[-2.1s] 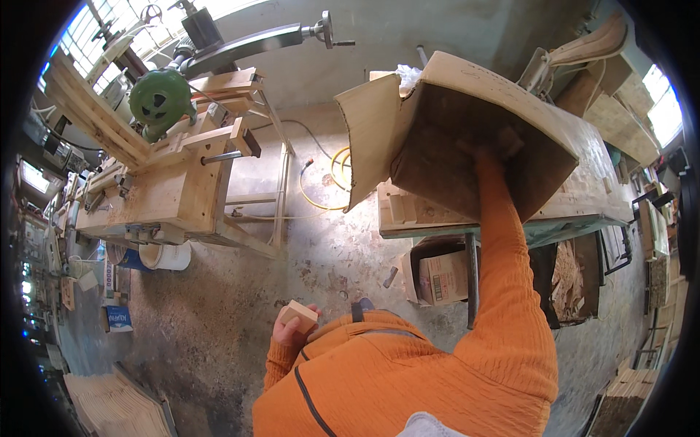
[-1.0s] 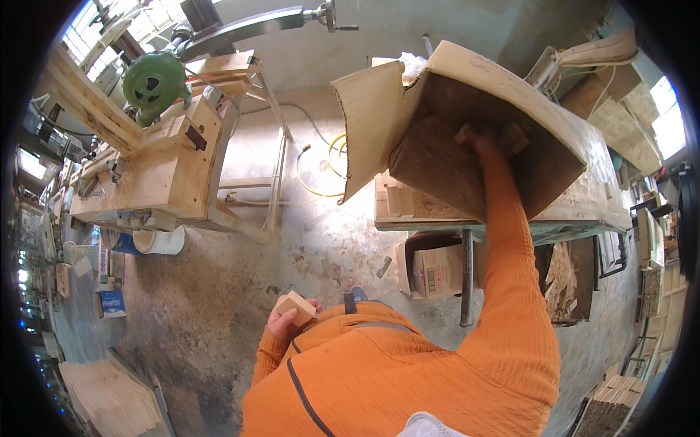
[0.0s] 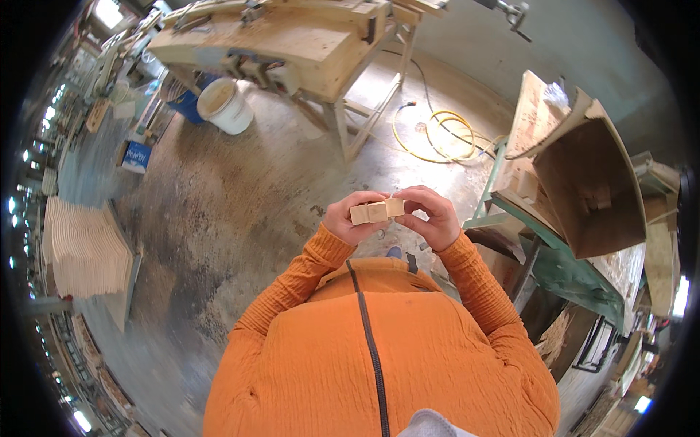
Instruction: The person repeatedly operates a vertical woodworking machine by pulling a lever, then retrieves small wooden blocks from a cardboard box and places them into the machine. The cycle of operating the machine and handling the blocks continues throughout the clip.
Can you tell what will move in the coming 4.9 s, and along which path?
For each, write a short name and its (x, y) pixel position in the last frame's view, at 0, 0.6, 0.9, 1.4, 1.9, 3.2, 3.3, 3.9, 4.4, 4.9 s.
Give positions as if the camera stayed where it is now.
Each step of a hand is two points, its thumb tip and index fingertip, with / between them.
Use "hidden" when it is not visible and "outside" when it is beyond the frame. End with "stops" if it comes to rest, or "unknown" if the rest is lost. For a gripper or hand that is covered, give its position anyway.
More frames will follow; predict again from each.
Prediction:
stack of small wooden blocks: (370, 213) (275, 237) (271, 234) (266, 225) (269, 212) (230, 166) (229, 167) (200, 63) hidden hidden
left hand: (385, 221)/(381, 199) (288, 239)/(278, 220) (283, 238)/(275, 221) (277, 230)/(270, 217) (272, 215)/(272, 211) (225, 138)/(249, 150) (223, 140)/(247, 152) (208, 149)/(227, 157) (197, 159)/(205, 162) (208, 148)/(215, 152)
right hand: (399, 221)/(396, 197) (298, 237)/(286, 217) (290, 235)/(278, 216) (283, 235)/(277, 210) (273, 230)/(274, 193) (233, 179)/(222, 146) (231, 180)/(221, 148) (205, 78)/(201, 48) unknown

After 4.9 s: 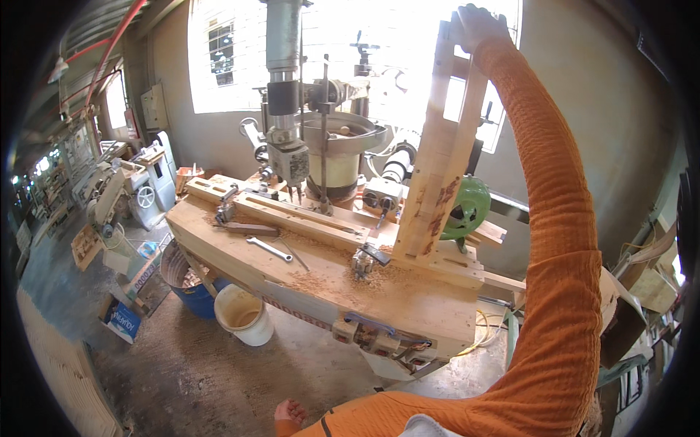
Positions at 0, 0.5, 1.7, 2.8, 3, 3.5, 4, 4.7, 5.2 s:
stack of small wooden blocks: (459, 28) (476, 62) hidden hidden hidden hidden hidden hidden hidden
small wooden blocks: hidden hidden hidden (595, 337) (588, 371) (540, 394) (531, 403) (545, 389) (553, 390)
pair of small wooden blocks: hidden hidden hidden hidden hidden hidden hidden (604, 338) (563, 383)
left hand: (286, 397)/(290, 398) (300, 391)/(303, 392) outside (525, 408)/(519, 405) (567, 389)/(562, 381) (544, 395)/(538, 393) (535, 402)/(528, 401) (552, 394)/(547, 390) (560, 390)/(555, 382)
right hand: (461, 46)/(465, 21) (475, 63)/(482, 26) (568, 374)/(566, 370) (598, 339)/(596, 333) (591, 371)/(587, 364) (608, 321)/(618, 309) (609, 318)/(621, 304) (603, 348)/(608, 335) (565, 396)/(574, 380)

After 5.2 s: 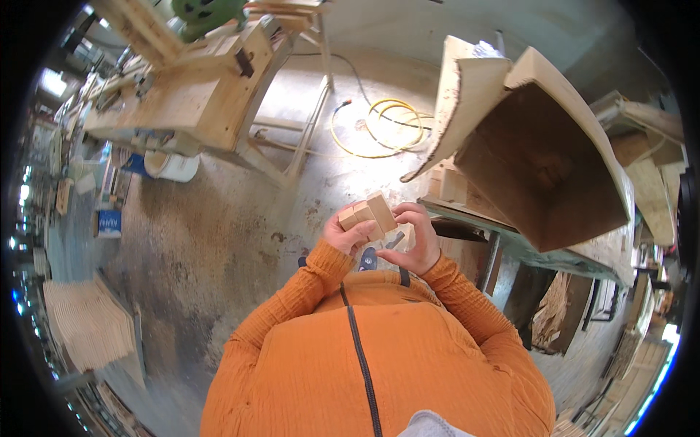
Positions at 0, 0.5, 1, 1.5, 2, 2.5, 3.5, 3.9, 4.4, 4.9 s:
small wooden blocks: (355, 217) (284, 246) (186, 293) (168, 310) (156, 277) (151, 251) (137, 234) (138, 234) (134, 227) (124, 223)
pair of small wooden blocks: (380, 212) (296, 231) hidden hidden hidden hidden hidden hidden hidden hidden
left hand: (371, 225)/(370, 205) (294, 250)/(283, 227) (194, 294)/(177, 283) (172, 311)/(160, 302) (154, 282)/(163, 269) (148, 245)/(160, 239) (144, 231)/(148, 229) (145, 231)/(147, 226) (141, 231)/(146, 228) (131, 227)/(132, 223)
right hand: (384, 242)/(398, 216) (303, 243)/(295, 224) (201, 305)/(178, 277) (180, 318)/(156, 295) (165, 286)/(142, 266) (157, 259)/(137, 237) (142, 248)/(127, 231) (140, 248)/(130, 229) (132, 243)/(125, 218) (125, 236)/(117, 213)

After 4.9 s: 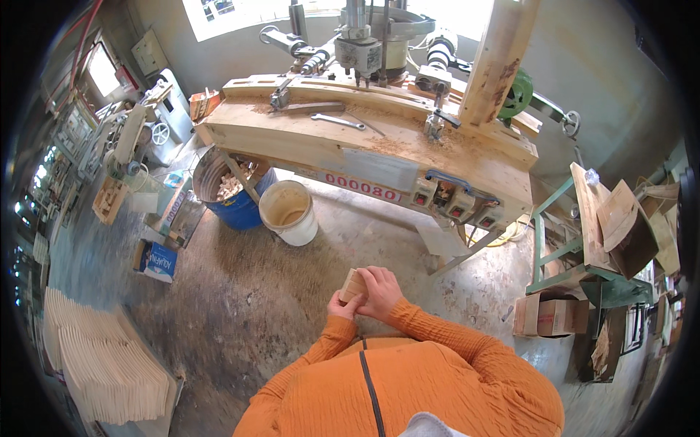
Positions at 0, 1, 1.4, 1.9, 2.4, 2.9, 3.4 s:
small wooden blocks: (352, 286) (496, 56) outside outside hidden hidden hidden
left hand: (359, 293)/(353, 289) (370, 250)/(363, 238) (365, 261)/(357, 256) (380, 261)/(373, 257) (391, 268)/(383, 265) (405, 330)/(399, 328) (414, 355)/(405, 355)
right hand: (360, 305)/(361, 270) (495, 71)/(513, 41) unknown

